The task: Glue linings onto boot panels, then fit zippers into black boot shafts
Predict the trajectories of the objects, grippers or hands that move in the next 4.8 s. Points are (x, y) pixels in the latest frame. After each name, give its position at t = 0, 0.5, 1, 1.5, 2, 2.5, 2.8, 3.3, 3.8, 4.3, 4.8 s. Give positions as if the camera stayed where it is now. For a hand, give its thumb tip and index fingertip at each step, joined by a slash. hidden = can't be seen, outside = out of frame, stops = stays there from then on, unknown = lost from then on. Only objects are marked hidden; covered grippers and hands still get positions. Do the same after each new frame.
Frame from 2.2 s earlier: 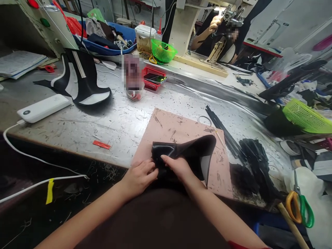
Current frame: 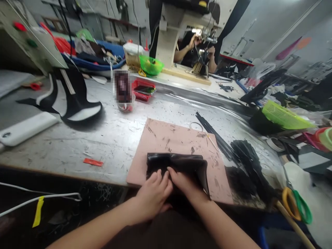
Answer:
black leather boot upper: (177, 167) (177, 164) (177, 165) (179, 160) (178, 158) (179, 159) (178, 160) (179, 158) (179, 157) (179, 155) (178, 153)
thin white marking pen: (212, 142) (212, 142) (212, 142) (212, 142) (212, 142) (212, 142) (212, 142) (212, 142) (212, 142) (212, 142) (210, 133)
left hand: (171, 203)/(170, 178) (171, 202)/(169, 178) (170, 199)/(171, 178) (172, 193)/(173, 177) (176, 194)/(179, 175) (180, 195)/(181, 173) (181, 192)/(182, 174) (187, 191)/(190, 172) (190, 192)/(190, 173) (191, 190)/(191, 171) (189, 192)/(189, 172)

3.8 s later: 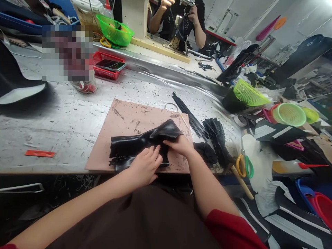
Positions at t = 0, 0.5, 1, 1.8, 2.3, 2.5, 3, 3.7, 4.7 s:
thin white marking pen: (183, 121) (183, 121) (180, 116) (149, 155) (145, 155) (142, 156) (141, 156) (141, 157) (143, 156)
left hand: (157, 175)/(158, 157) (158, 173)/(160, 155) (156, 175)/(157, 156) (129, 175)/(138, 167) stops
right hand: (164, 141)/(163, 132) (166, 140)/(165, 126) (177, 132)/(177, 123) (145, 151)/(144, 156) (139, 153)/(141, 158) (138, 154)/(139, 159) (138, 155)/(140, 160) (138, 155)/(140, 161) (142, 152)/(144, 158)

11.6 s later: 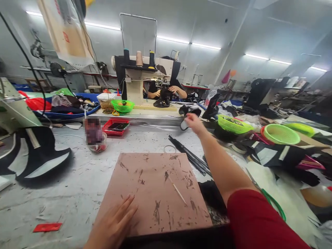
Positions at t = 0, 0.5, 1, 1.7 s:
thin white marking pen: (179, 193) (177, 154) hidden hidden
black zipper: hidden hidden (227, 164) (160, 198)
left hand: (126, 219)/(137, 207) (151, 216)/(159, 204) (167, 200)/(176, 191) (149, 199)/(152, 197)
right hand: (184, 122)/(182, 121) (180, 163)/(177, 155) (236, 167)/(233, 167) (170, 199)/(167, 199)

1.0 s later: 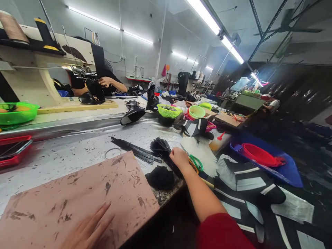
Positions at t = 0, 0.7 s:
black zipper: (167, 152) (93, 238)
left hand: (107, 230)/(117, 212) outside/(77, 247)
right hand: (173, 152)/(172, 153) (110, 226)/(107, 229)

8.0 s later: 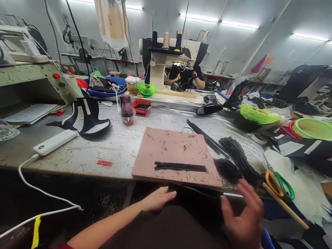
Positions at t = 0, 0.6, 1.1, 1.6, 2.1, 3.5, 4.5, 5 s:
black boot upper with white lining: (195, 202) (177, 193) (174, 176) (171, 172) (170, 173) (179, 174) (189, 174) (190, 175)
left hand: (179, 193)/(181, 198) (162, 191)/(167, 190) (161, 171)/(164, 171) (160, 168)/(164, 169) (159, 168)/(163, 168) (170, 176)/(170, 171) (182, 182)/(181, 172) (192, 187)/(189, 171)
right hand: (217, 194)/(226, 181) (173, 184)/(179, 189) (173, 167)/(175, 170) (173, 166)/(177, 170) (173, 166)/(176, 171) (182, 162)/(183, 167) (196, 162)/(196, 161) (197, 162)/(196, 162)

